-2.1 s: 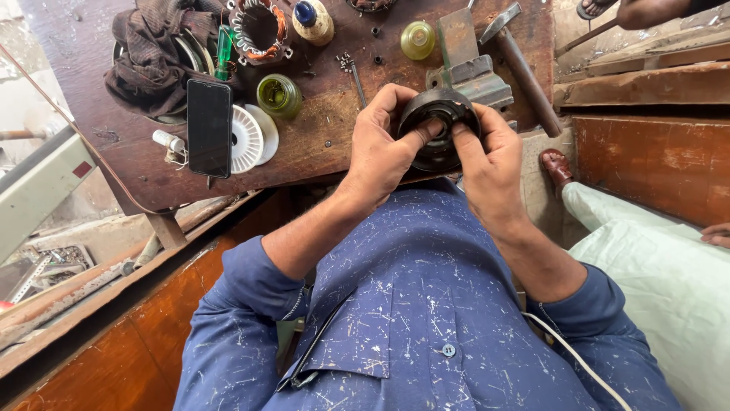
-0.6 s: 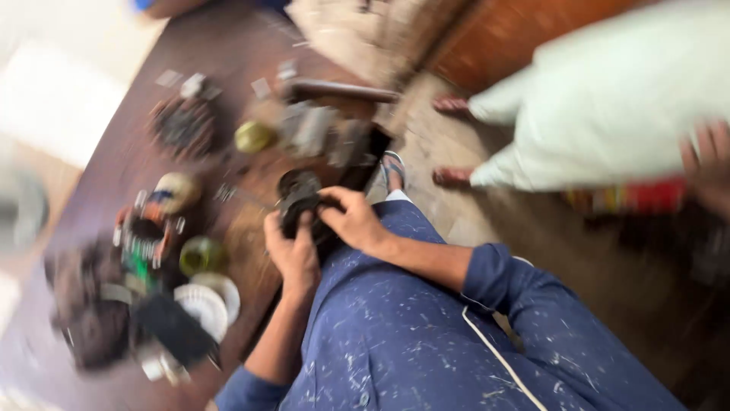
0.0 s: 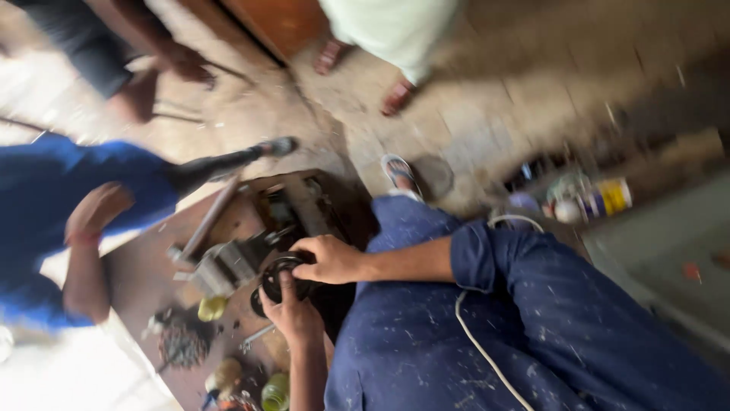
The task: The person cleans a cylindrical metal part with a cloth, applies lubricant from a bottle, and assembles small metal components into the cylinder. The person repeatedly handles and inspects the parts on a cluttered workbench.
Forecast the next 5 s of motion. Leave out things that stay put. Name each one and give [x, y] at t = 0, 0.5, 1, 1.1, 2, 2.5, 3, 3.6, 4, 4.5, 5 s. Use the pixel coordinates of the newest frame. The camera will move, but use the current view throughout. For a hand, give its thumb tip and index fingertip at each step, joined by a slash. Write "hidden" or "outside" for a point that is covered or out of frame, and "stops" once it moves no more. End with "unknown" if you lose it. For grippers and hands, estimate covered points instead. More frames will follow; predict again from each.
black cylindrical motor housing: [286, 277] [286, 260] [297, 260] [304, 251] [288, 297] [279, 311] [264, 313] [263, 340] [267, 337] [270, 321] [264, 314]
left hand: [282, 273]/[277, 266] [284, 254]/[282, 247] [296, 252]/[292, 245] [308, 242]/[305, 236] [285, 296]/[272, 295] [277, 311]/[262, 314] [271, 308]/[258, 305] [261, 330]/[255, 325] [265, 328]/[261, 320] [268, 312]/[266, 302] [263, 306]/[258, 294]
right hand: [296, 275]/[291, 260] [473, 156]/[496, 145] [476, 202]/[480, 193] [465, 196]/[472, 188] [319, 280]/[299, 273] [295, 297]/[286, 287] [288, 307]/[284, 288] [276, 328]/[277, 313] [280, 329]/[280, 314] [283, 310]/[281, 293] [283, 304]/[284, 289]

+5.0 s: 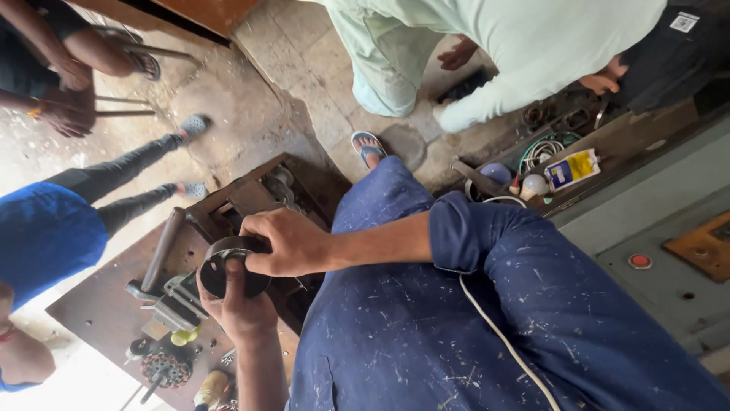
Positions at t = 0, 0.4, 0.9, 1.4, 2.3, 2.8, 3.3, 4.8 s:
black cylindrical motor housing: [234, 268] [236, 261] [234, 257] [236, 275] [283, 273] [279, 285] [275, 306] [264, 359]
left hand: [231, 261]/[226, 249] [235, 257]/[230, 242] [233, 250]/[230, 239] [252, 268]/[238, 256] [293, 268]/[285, 259] [275, 276]/[273, 272] [269, 304]/[265, 309] [260, 360]/[262, 361]
right hand: [252, 258]/[254, 241] [248, 257]/[251, 237] [246, 257]/[251, 234] [247, 272]/[251, 248] [296, 267]/[295, 251] [293, 274]/[291, 257] [282, 302]/[272, 289] [259, 230]/[235, 212]

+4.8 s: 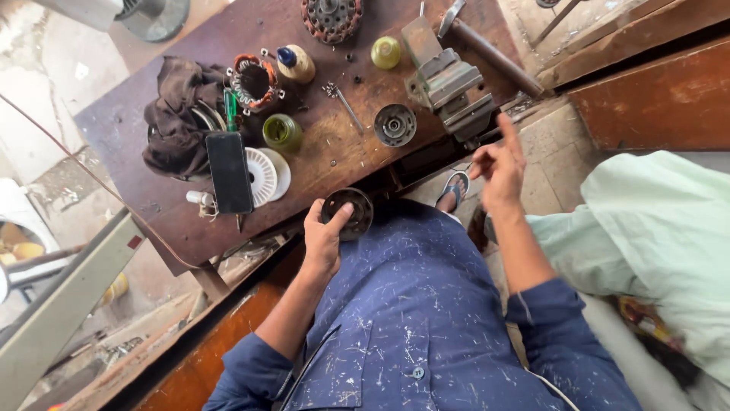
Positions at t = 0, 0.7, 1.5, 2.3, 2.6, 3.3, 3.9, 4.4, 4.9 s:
black cylindrical motor housing: [347, 213] [333, 216] [333, 217] [338, 205] [351, 197] [446, 118] [450, 115] [468, 114] [488, 114]
bench vise screw handle: [472, 143] [467, 140] [453, 157] [468, 140] [467, 132] hidden hidden hidden hidden
left hand: [348, 210]/[339, 212] [335, 214]/[325, 217] [338, 205]/[329, 204] [341, 199]/[334, 196] [357, 188]/[350, 180] [445, 114]/[433, 117] [447, 107]/[437, 113] [471, 110]/[456, 116] [486, 107]/[466, 115]
right hand: [470, 162]/[475, 134] [444, 170]/[451, 140] [445, 173]/[444, 178] [452, 148]/[478, 134] [458, 138]/[477, 127] [460, 138]/[468, 111] [462, 121]/[475, 110] [483, 123]/[501, 112] [495, 120]/[542, 88]

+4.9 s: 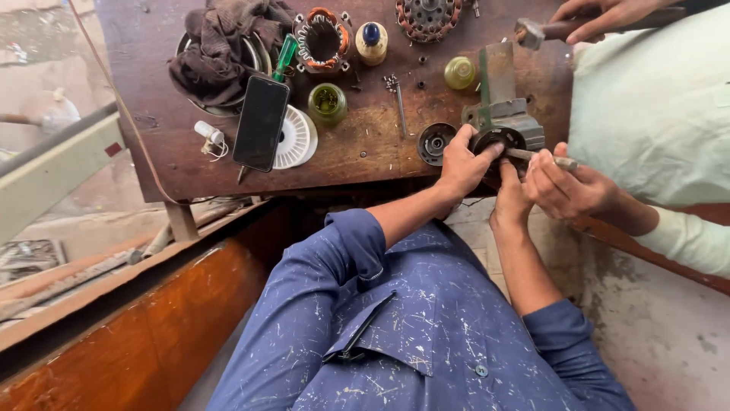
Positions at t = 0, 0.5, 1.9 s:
black cylindrical motor housing: [498, 153] [510, 145] [511, 142]
left hand: [499, 145]/[478, 147] [508, 138]/[489, 138] [510, 137]/[492, 137]
right hand: [502, 161]/[553, 147] [513, 153]/[539, 138] [513, 153]/[547, 135]

